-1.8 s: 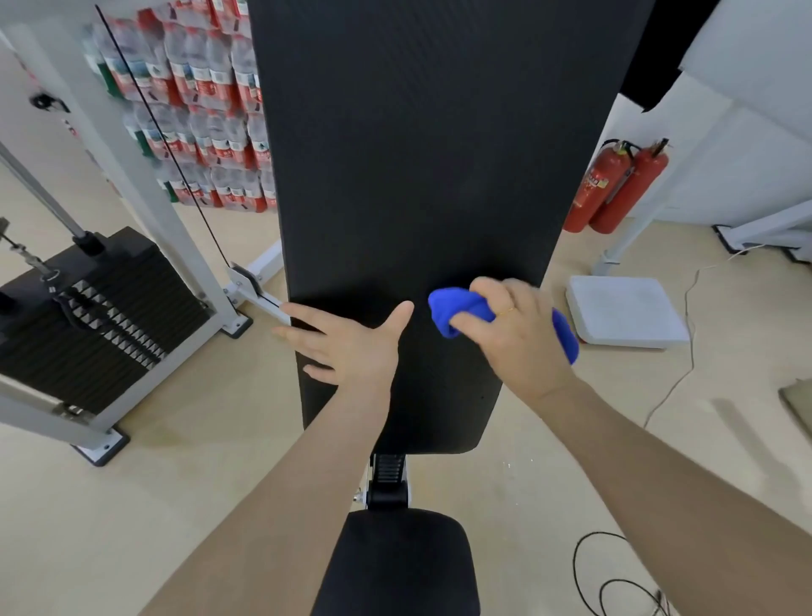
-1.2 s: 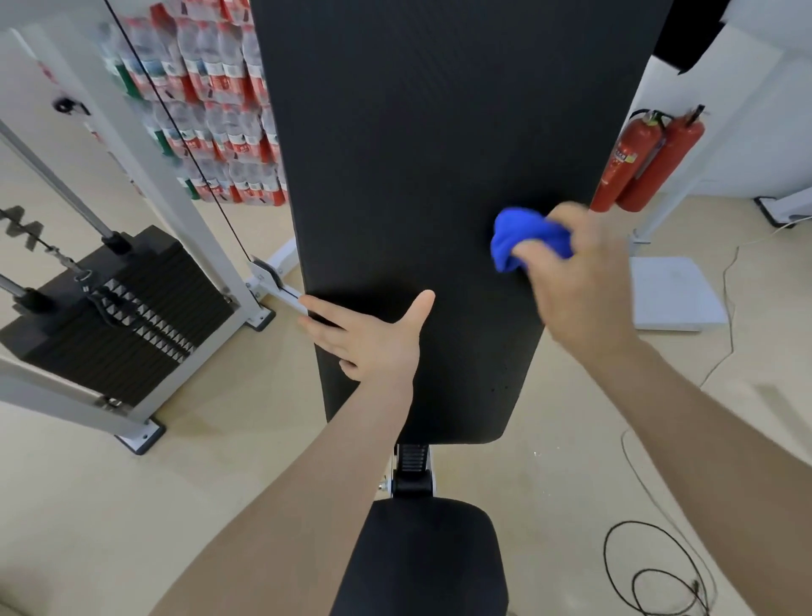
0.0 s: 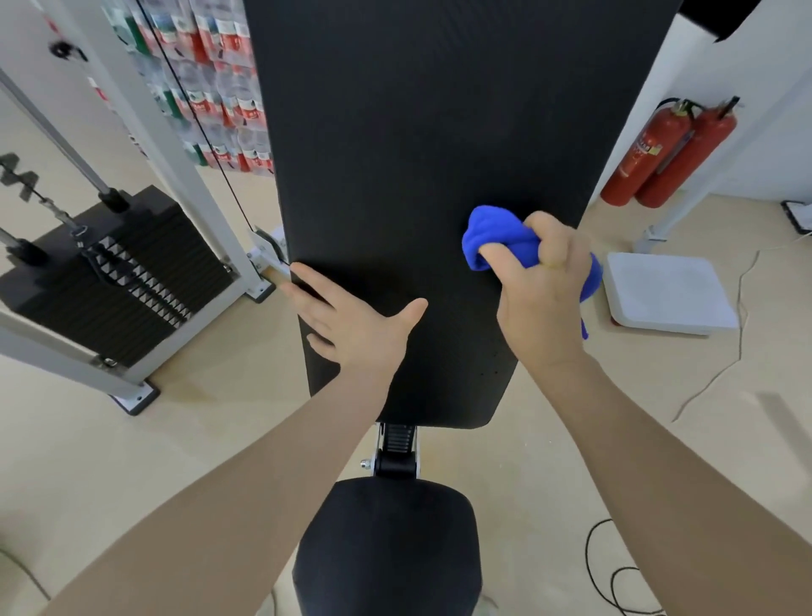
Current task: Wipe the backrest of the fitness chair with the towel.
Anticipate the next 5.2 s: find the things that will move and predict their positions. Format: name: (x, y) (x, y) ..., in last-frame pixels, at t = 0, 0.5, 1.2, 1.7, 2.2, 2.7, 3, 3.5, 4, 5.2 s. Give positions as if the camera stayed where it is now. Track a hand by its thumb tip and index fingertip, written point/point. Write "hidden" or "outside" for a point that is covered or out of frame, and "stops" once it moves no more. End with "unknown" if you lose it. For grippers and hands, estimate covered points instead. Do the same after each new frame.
blue towel: (514, 240) (497, 252) (466, 331) (435, 336) (411, 319) (409, 328) (386, 285) (354, 265) (358, 322) (420, 343)
left hand: (421, 294)/(295, 264) (414, 297)/(294, 263) (381, 310)/(290, 263) (375, 315)/(291, 264) (351, 320)/(292, 265) (276, 328)/(291, 264) (262, 337)/(290, 271) (253, 307)/(277, 263) (254, 313)/(289, 277) (322, 382)/(297, 312)
right hand: (507, 267)/(492, 246) (492, 268)/(475, 247) (461, 342)/(449, 322) (442, 341)/(421, 327) (415, 322)/(397, 309) (381, 312)/(357, 302) (359, 265)/(340, 256) (318, 246)/(300, 238) (329, 304)/(311, 303) (397, 333)/(370, 318)

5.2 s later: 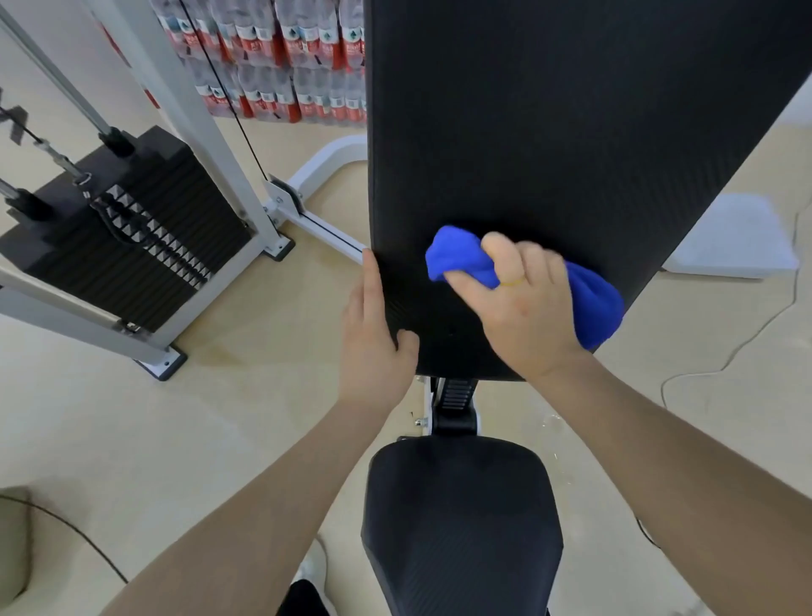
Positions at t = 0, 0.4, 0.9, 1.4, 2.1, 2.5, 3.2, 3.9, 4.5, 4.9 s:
blue towel: (523, 282) (539, 298) (577, 279) (600, 308) (584, 311) (626, 251) (560, 362) (518, 368) (466, 322) (448, 362)
left hand: (399, 334)/(366, 251) (427, 344)/(374, 268) (474, 327)/(381, 309) (506, 286)/(387, 306) (503, 315)/(386, 308) (501, 327)/(391, 305) (453, 367)/(399, 311) (379, 331)/(374, 304) (353, 333)/(379, 309) (333, 340)/(344, 328)
right hand: (491, 271)/(458, 254) (510, 289)/(479, 279) (546, 269)/(515, 252) (576, 301)/(544, 291) (609, 329)/(570, 305) (634, 276)/(626, 254) (551, 363)/(524, 352) (498, 360)/(465, 347) (450, 305)/(413, 295) (400, 376)/(387, 372)

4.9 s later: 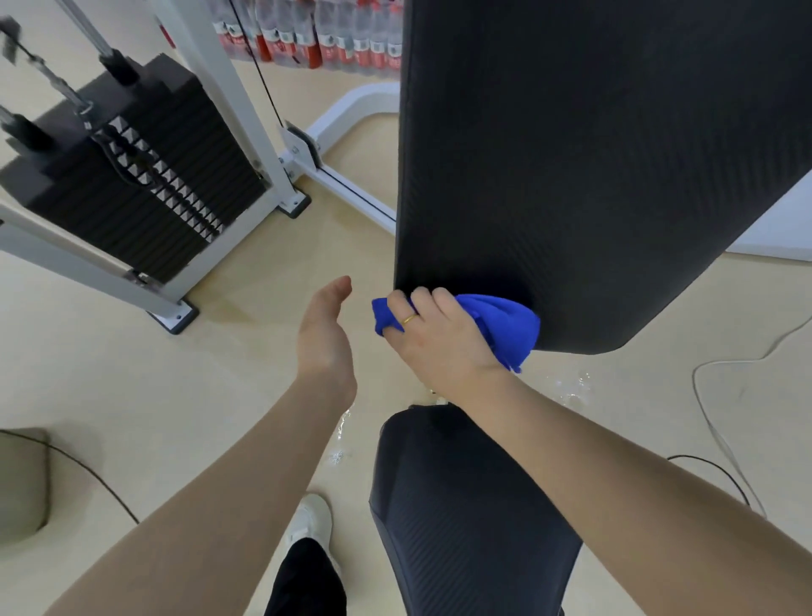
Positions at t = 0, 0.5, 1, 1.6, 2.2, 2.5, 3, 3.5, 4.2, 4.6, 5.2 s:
blue towel: (476, 323) (488, 336) (597, 346) (432, 363) (434, 377) (430, 368) (554, 377) (729, 268) (772, 218) outside outside
left hand: (347, 290)/(359, 278) (334, 312)/(356, 295) (387, 325)/(399, 311) (379, 321)/(380, 300) (384, 329)/(401, 301) (383, 336)/(398, 302) (437, 362)/(415, 330) (575, 301)/(577, 297) (651, 90)/outside (669, 156)/outside (809, 36)/outside
right hand: (421, 334)/(406, 331) (446, 355)/(431, 345) (556, 370)/(540, 363) (430, 371)/(416, 336) (458, 358)/(455, 337) (443, 354)/(444, 330) (577, 351)/(575, 344) (762, 239)/(777, 170) (810, 194)/(803, 138) outside outside

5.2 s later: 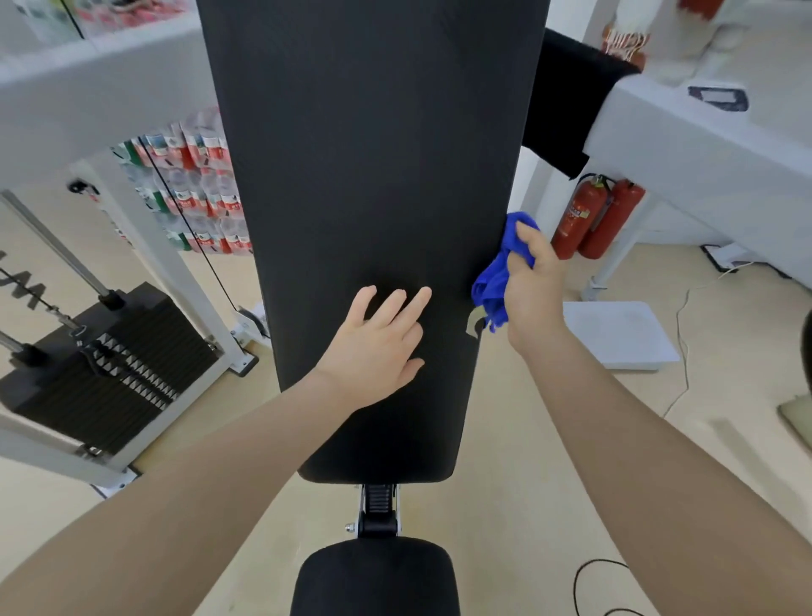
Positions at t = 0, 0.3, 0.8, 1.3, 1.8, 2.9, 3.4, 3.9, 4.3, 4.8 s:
blue towel: (497, 273) (487, 300) (502, 241) (519, 167) (551, 11) outside outside outside outside outside
left hand: (413, 357)/(398, 332) (412, 340)/(422, 313) (414, 146)/(422, 23) (408, 164)/(415, 49) (398, 56)/outside outside outside outside outside outside
right hand: (516, 256)/(513, 223) (508, 276)/(506, 240) (530, 200)/(520, 166) (544, 131)/(533, 90) outside outside outside outside outside outside

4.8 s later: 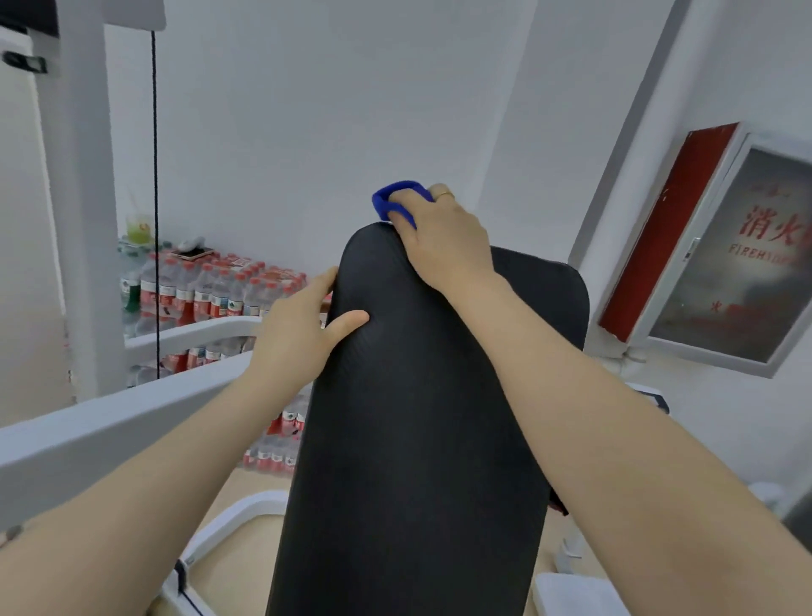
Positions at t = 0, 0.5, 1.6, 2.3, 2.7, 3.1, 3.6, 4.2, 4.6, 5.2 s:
blue towel: (403, 201) (310, 287) (285, 401) (288, 398) (266, 514) (262, 522) outside outside outside outside
left hand: (364, 305)/(344, 255) (322, 448)/(314, 433) (317, 525)/(299, 498) outside/(289, 560) outside/(283, 609) outside outside outside outside outside
right hand: (393, 202)/(392, 190) (284, 357)/(308, 349) (262, 448)/(277, 436) (270, 447)/(278, 444) (249, 557)/(250, 539) (236, 589)/(249, 569) outside outside outside outside

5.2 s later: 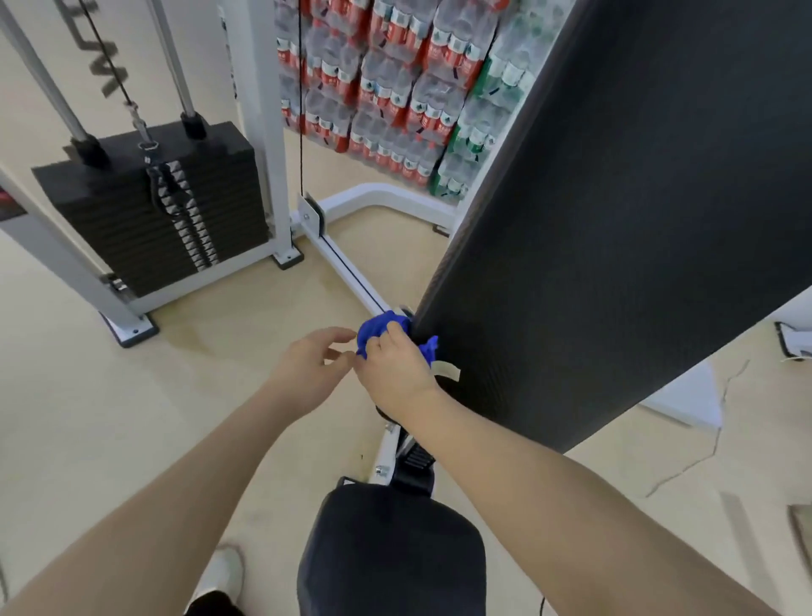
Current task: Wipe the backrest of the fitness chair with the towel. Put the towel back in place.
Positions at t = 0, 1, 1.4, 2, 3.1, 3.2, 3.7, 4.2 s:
blue towel: (387, 330) (360, 357) (435, 235) (369, 362) outside outside outside outside
left hand: (349, 348)/(355, 331) (352, 282)/(389, 281) (352, 266)/(364, 232) (281, 387)/(295, 366) outside outside unknown
right hand: (379, 366)/(376, 358) (376, 345)/(360, 354) (444, 260)/(412, 241) (366, 415)/(369, 416) outside outside unknown

